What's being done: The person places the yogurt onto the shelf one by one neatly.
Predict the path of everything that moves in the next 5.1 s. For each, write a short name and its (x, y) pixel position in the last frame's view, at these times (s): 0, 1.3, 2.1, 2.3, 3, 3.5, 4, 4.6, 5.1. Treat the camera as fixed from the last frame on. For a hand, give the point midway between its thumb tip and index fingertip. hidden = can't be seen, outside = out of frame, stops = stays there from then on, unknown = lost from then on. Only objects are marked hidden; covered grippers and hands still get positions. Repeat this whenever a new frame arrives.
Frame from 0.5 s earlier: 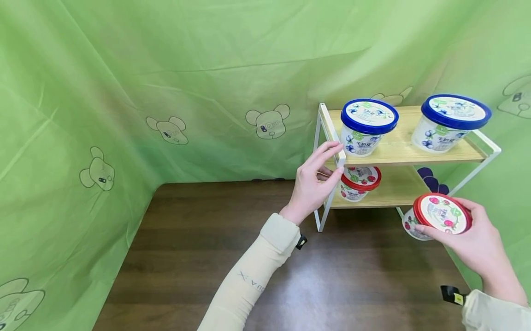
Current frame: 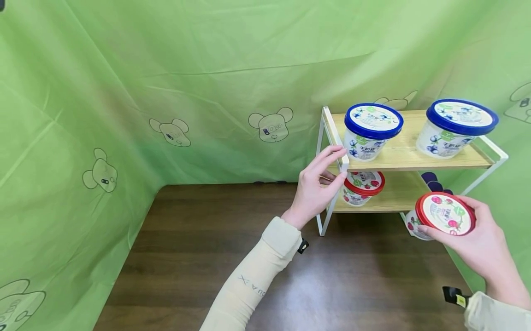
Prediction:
red-lidded strawberry yogurt tub: (440, 217) (435, 203) (428, 192) (425, 192) (423, 189) (418, 187) (416, 185) stops
right hand: (451, 214) (447, 198) (440, 189) (437, 187) (438, 180) (433, 177) stops

